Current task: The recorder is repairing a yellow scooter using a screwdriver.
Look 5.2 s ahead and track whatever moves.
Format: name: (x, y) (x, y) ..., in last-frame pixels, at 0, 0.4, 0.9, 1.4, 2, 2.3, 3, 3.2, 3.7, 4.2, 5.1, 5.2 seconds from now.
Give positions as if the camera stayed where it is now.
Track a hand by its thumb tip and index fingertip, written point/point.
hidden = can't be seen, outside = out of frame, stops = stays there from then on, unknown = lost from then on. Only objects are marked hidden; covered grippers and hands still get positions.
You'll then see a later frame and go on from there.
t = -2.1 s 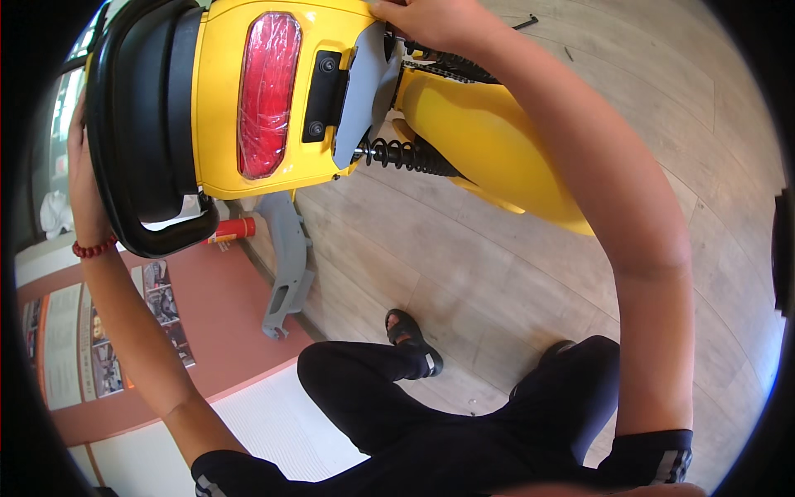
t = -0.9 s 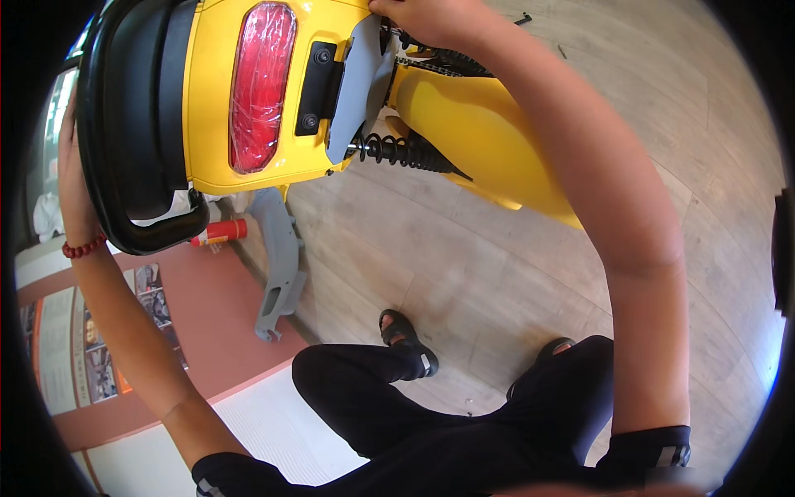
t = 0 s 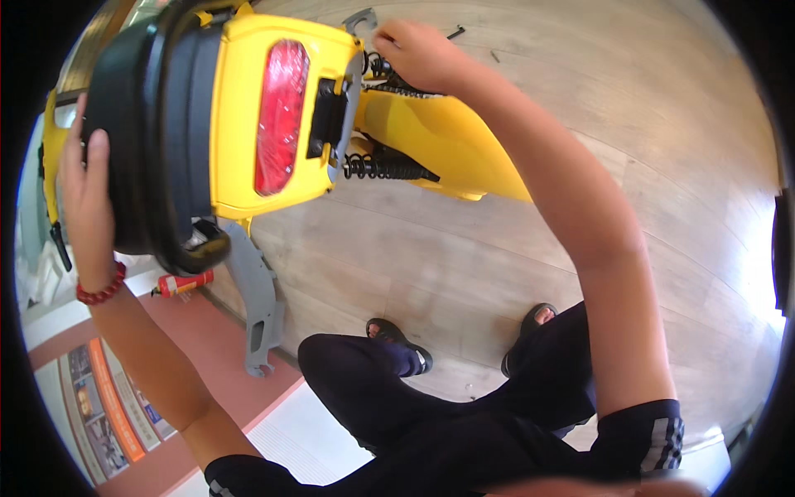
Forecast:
black-handled screwdriver: (453, 35) (453, 35) (453, 35) (453, 35) (448, 43) (464, 22) outside (451, 32) (440, 34) (432, 38) (424, 30) (424, 30)
left hand: (100, 129)/(90, 98) (131, 123)/(130, 100) (135, 144)/(128, 114) (118, 181)/(122, 169) (251, 183)/(230, 197) (150, 212)/(150, 220) (409, 69)/(422, 59) (417, 70)/(432, 73) (401, 55)/(416, 51) (400, 59)/(413, 53) (392, 55)/(405, 49) (392, 55)/(406, 48)
right hand: (390, 46)/(390, 42) (644, 299)/(643, 301) (640, 368)/(639, 372) (591, 88)/(597, 96) (473, 49)/(470, 45) (490, 43)/(495, 43) (538, 50)/(528, 59) (512, 82)/(508, 85) (479, 73)/(477, 75) (475, 71)/(472, 70) (468, 55)/(464, 54) (468, 51)/(466, 61)

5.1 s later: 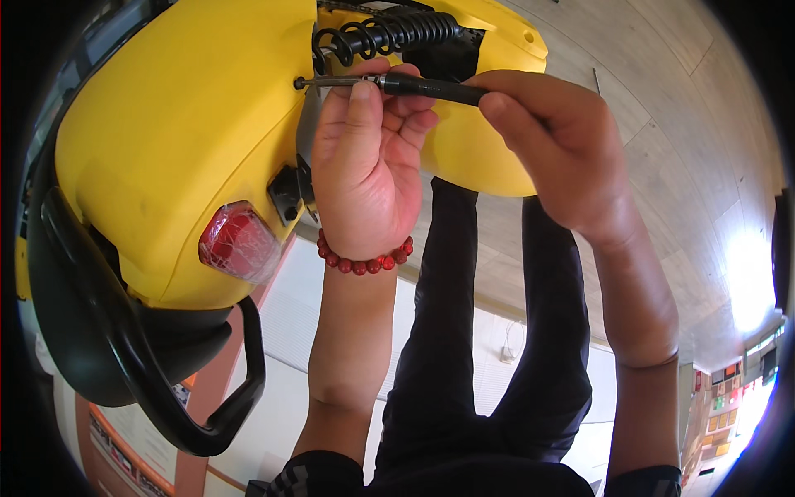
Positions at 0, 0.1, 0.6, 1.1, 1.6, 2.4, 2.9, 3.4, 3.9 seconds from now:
black-handled screwdriver: (420, 87) (420, 88) (423, 102) (406, 110) (398, 116) (395, 104) (392, 114) (394, 107) (402, 102)
left hand: (357, 89)/(381, 56) (358, 90)/(382, 57) (362, 87)/(387, 68) (351, 98)/(371, 74) (334, 108)/(363, 85) (341, 107)/(361, 81) (322, 119)/(367, 84) (327, 114)/(370, 81) (340, 96)/(378, 75)
right hand: (492, 112)/(486, 91) (493, 104)/(486, 96) (487, 98)/(475, 114) (458, 133)/(455, 137) (458, 115)/(443, 117) (450, 142)/(442, 96) (430, 137)/(431, 133) (441, 142)/(459, 113) (442, 126)/(478, 126)

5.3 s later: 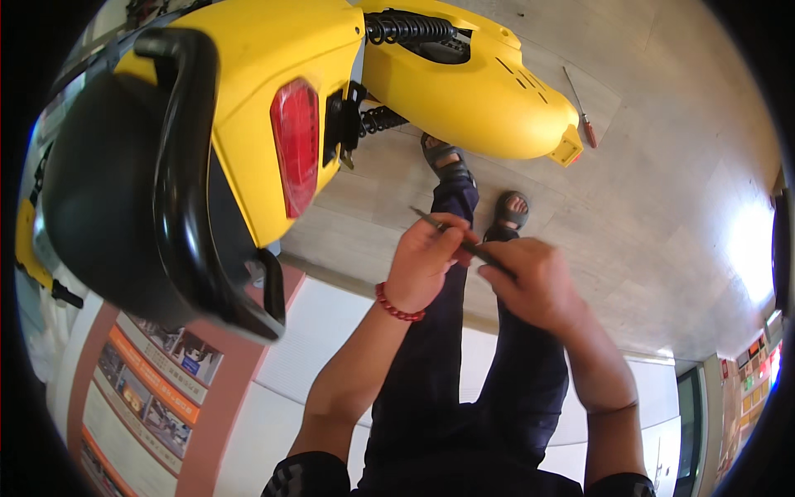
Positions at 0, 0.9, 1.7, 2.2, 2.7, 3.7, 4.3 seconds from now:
black-handled screwdriver: (467, 245) (393, 197) (385, 193) (385, 191) (384, 195) stops
left hand: (452, 232)/(464, 226) (367, 184)/(384, 177) (359, 177)/(378, 172) unknown
right hand: (486, 276)/(491, 258) (409, 218)/(414, 212) (399, 213)/(404, 206) (399, 214)/(405, 205) (400, 216)/(405, 206) (399, 221)/(404, 212) (412, 205)/(397, 220)

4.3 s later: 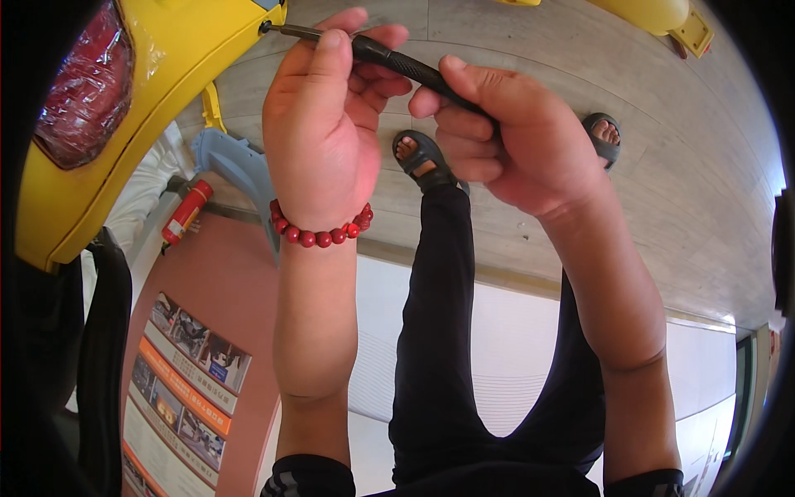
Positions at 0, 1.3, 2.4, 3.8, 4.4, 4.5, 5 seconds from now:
black-handled screwdriver: (395, 61) (390, 71) (371, 81) (362, 68) (364, 55) (368, 57) (375, 53)
left hand: (321, 33)/(354, 30) (336, 37)/(358, 33) (335, 45)/(351, 24) (322, 42)/(356, 32) (364, 49)/(377, 38) (369, 51)/(383, 41) (376, 47)/(392, 39)
right hand: (456, 66)/(428, 110) (425, 105)/(446, 78) (426, 106)/(424, 104) (392, 70)/(406, 131) (409, 66)/(421, 96) (416, 65)/(424, 108) (418, 67)/(424, 97)

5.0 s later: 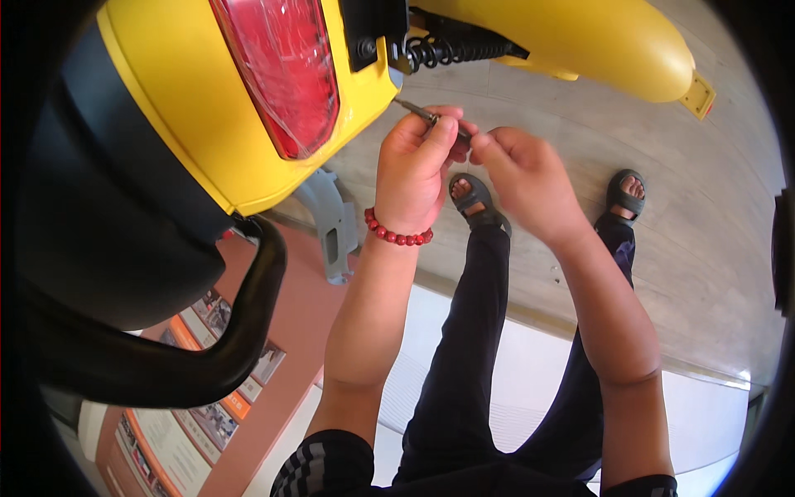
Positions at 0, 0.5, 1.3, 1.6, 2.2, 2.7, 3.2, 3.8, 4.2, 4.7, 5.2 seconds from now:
black-handled screwdriver: (447, 127) (439, 130) (619, 241) (632, 277) (586, 268) (607, 263) (626, 283) (693, 282) (731, 229) (719, 247) (707, 177)
right hand: (478, 143)/(480, 163) (475, 147)/(471, 165) (615, 254)/(624, 254) (631, 290)/(639, 292) (589, 281)/(599, 286) (610, 279)/(617, 285) (635, 290)/(642, 289) (699, 297)/(703, 295) (734, 242)/(737, 249) (733, 256)/(730, 243) (720, 169)/(717, 158)

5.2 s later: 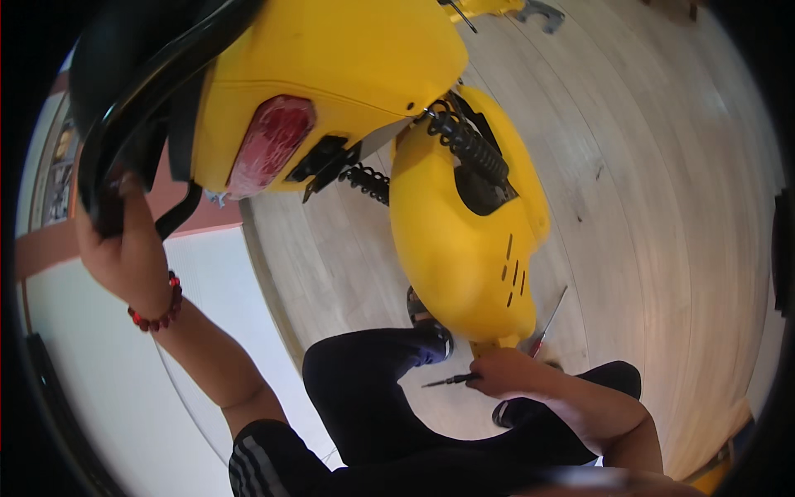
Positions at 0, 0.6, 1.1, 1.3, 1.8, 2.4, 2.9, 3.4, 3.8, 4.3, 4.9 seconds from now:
left hand: (126, 176)/(115, 161) (124, 158)/(110, 148) (230, 171)/(200, 161) (200, 128)/(178, 98) (205, 111)/(179, 92) (192, 121)/(164, 95) (181, 126)/(148, 109) (180, 130)/(152, 116) (144, 123)/(118, 125) (162, 116)/(139, 120) (143, 123)/(123, 122)

